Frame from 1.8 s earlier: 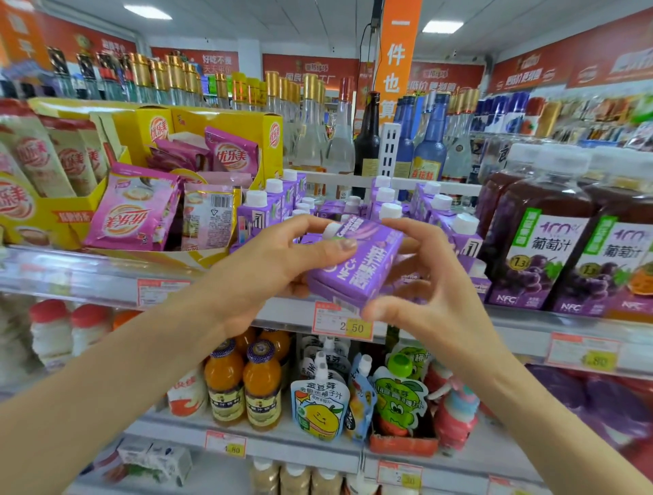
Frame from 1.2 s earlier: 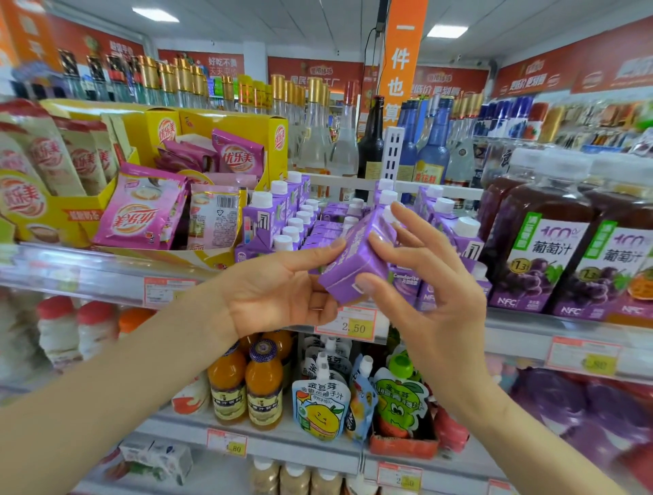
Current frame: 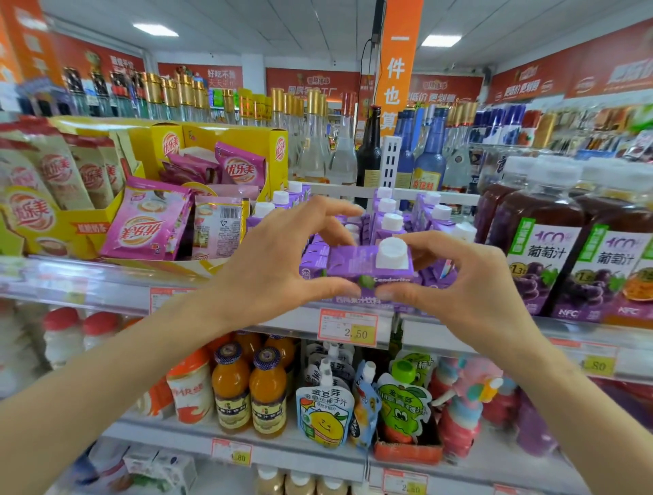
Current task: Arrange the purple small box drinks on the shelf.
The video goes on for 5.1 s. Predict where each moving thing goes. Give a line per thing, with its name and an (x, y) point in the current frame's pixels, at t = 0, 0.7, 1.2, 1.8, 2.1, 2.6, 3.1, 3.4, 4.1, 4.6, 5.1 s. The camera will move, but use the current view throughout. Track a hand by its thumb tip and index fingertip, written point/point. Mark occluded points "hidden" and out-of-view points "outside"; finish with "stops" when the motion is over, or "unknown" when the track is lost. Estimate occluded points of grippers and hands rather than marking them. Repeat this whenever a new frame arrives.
small purple juice carton with white cap: (369, 274) (345, 191) (340, 213) (341, 218) (337, 228) stops
small purple juice carton with white cap: hidden hidden hidden hidden hidden (336, 179) (336, 225) (327, 252) (308, 280) (307, 288) (289, 273)
left hand: (366, 286)/(365, 223) (344, 188)/(344, 170) (340, 212)/(340, 198) (355, 204)/(351, 206) (358, 217)/(348, 215) (340, 155)/(338, 157) (318, 203)/(325, 200) (310, 223)/(316, 224) (304, 259)/(294, 257) (323, 349)/(300, 237) (294, 307)/(270, 249)
right hand: (381, 297)/(387, 239) (389, 214)/(377, 213) (386, 219)/(378, 217) (386, 218)/(376, 215) (385, 220)/(375, 218) (391, 218)/(381, 218) (340, 249)/(349, 193) (332, 275)/(342, 255) (309, 301)/(321, 259) (350, 268)/(359, 280) (329, 259)/(332, 272)

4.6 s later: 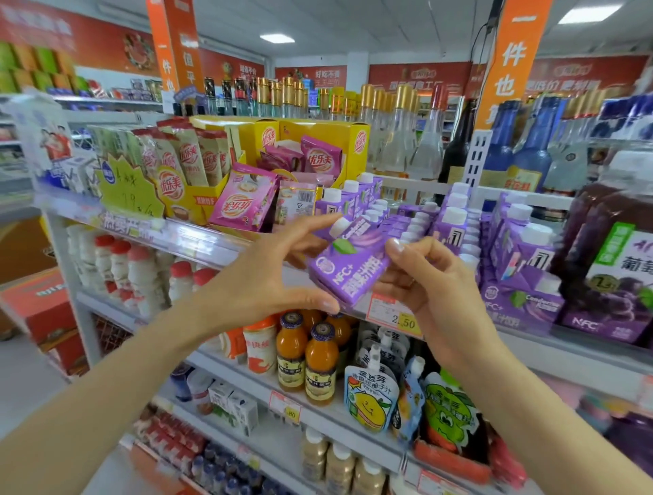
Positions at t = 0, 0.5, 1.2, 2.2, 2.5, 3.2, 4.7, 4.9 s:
small purple juice carton with white cap: (349, 259) (336, 245) (336, 235) (414, 144) (411, 186) (405, 212) (387, 196) hidden
small purple juice carton with white cap: hidden hidden hidden hidden hidden hidden (417, 157) (402, 185)
left hand: (350, 309)/(350, 216) (331, 269)/(324, 224) (313, 256)/(323, 193) (355, 242)/(356, 228) (350, 251)/(355, 236) (356, 250)/(355, 242) (356, 225)/(361, 206) (378, 226)/(349, 153)
right hand: (391, 248)/(401, 262) (375, 238)/(379, 252) (348, 256)/(359, 217) (418, 151)/(434, 133) (413, 187)/(428, 178) (414, 211)/(417, 204) (421, 127)/(417, 123) (418, 154)/(414, 142)

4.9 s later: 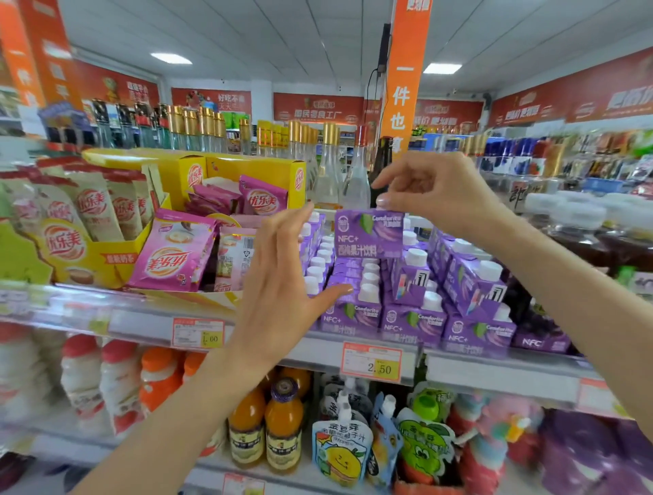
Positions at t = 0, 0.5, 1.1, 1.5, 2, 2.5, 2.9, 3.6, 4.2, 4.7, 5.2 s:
small purple juice carton with white cap: (368, 234) (376, 287) (388, 302) (383, 303) (371, 311) (394, 304) (378, 311) (400, 227) (357, 224) (358, 240) (359, 243)
left hand: (354, 281)/(315, 206) (385, 315)/(354, 259) (394, 340)/(368, 288) (388, 344)/(365, 293) (371, 347)/(358, 289) (335, 309)/(331, 268) (338, 274)/(337, 304) (329, 300)/(327, 286) (332, 320)/(335, 306) stops
right hand: (381, 203)/(377, 191) (406, 285)/(397, 239) (396, 325)/(399, 271) (403, 333)/(423, 307) (396, 336)/(395, 274) (401, 331)/(397, 269) (380, 339)/(387, 287) (409, 227)/(405, 207) (354, 225)/(358, 210) (366, 236)/(363, 232) (369, 234)/(359, 236)

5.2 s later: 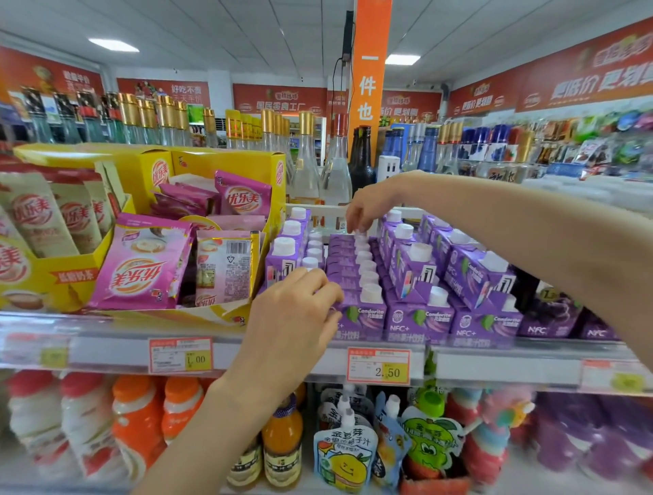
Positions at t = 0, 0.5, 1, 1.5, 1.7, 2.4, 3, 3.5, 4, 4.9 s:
small purple juice carton with white cap: (413, 272) (414, 272) (404, 266) (401, 280) (388, 288) (395, 288) (387, 300) (395, 299) (397, 287) (398, 281)
left hand: (334, 321)/(336, 311) (440, 279)/(389, 260) (429, 255)/(391, 243) (392, 281)/(374, 262) (369, 292)/(366, 280) (372, 276)/(378, 286) (375, 302)/(363, 262) (377, 311)/(368, 265) (395, 323)/(372, 272) (380, 306)/(365, 285)
right hand: (358, 229)/(347, 231) (439, 235)/(419, 228) (481, 259)/(477, 259) (452, 273)/(444, 239) (438, 343)/(425, 245) (434, 316)/(421, 237) (413, 344)/(408, 277) (421, 347)/(418, 255) (426, 315)/(439, 283) (422, 299)/(419, 255)

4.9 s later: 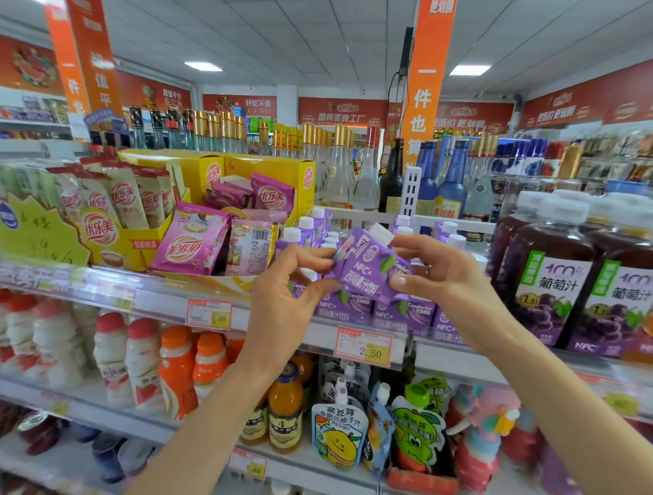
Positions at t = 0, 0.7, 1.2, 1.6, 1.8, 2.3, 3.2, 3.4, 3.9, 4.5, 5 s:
small purple juice carton with white cap: (370, 265) (375, 295) (397, 228) (355, 231) (347, 250) (350, 256) hidden hidden hidden hidden hidden
small purple juice carton with white cap: (409, 244) (409, 244) (409, 244) (409, 244) (409, 244) (408, 249) (419, 234) (421, 249) (417, 252) (394, 237) (387, 246)
left hand: (343, 278)/(334, 261) (352, 269)/(348, 269) (387, 229)/(379, 200) (358, 232)/(328, 219) (361, 257)/(322, 242) (360, 265)/(335, 226) (409, 251)/(378, 226) (402, 261)/(378, 232) (399, 272)/(386, 223) (350, 235)/(363, 237) (356, 238)/(367, 248)
right hand: (384, 280)/(385, 243) (385, 298)/(375, 262) (393, 230)/(384, 200) (391, 226)/(374, 199) (400, 227)/(380, 210) (392, 243)/(387, 235) (396, 216)/(397, 210) (386, 249)/(400, 227) (417, 265)/(393, 228) (386, 264)/(381, 210) (401, 228)/(389, 225)

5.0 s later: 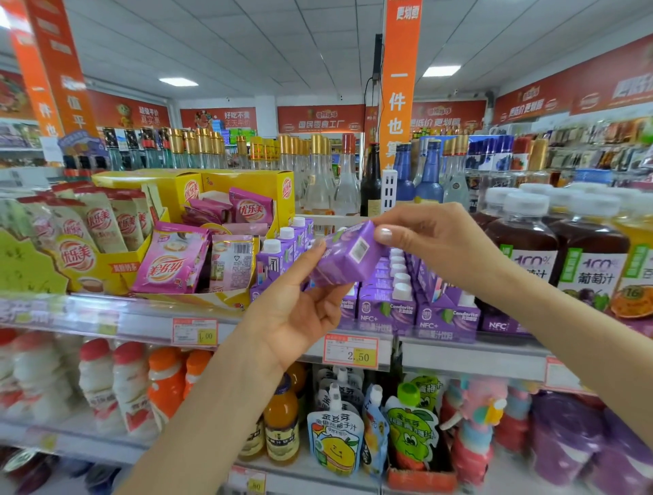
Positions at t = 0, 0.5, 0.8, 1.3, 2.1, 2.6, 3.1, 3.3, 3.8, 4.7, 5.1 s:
small purple juice carton with white cap: hidden hidden hidden hidden (317, 266) (320, 265) (321, 260) (326, 254) (326, 254) hidden hidden
small purple juice carton with white cap: (349, 255) (355, 253) (346, 257) (350, 270) (328, 235) (332, 238) (334, 239) (334, 239) (334, 239) hidden hidden
small purple juice carton with white cap: hidden hidden hidden hidden (378, 239) (378, 239) (381, 237) (380, 238) (379, 208) (402, 246) (422, 256)
left hand: (331, 246)/(344, 255) (355, 271)/(352, 249) (354, 281)/(327, 240) (358, 277)/(334, 237) (324, 306)/(306, 256) (321, 298)/(306, 258) (326, 283)/(315, 251) (331, 276)/(320, 250) (373, 237)/(346, 183) (380, 231)/(389, 247) (423, 278)/(396, 246)
right hand: (371, 234)/(360, 232) (358, 285)/(363, 225) (370, 285)/(396, 210) (357, 292)/(326, 234) (340, 236)/(316, 234) (346, 239)/(314, 234) (396, 231)/(368, 226) (388, 231)/(366, 224) (379, 200)/(376, 199) (411, 260)/(425, 222) (445, 269)/(450, 257)

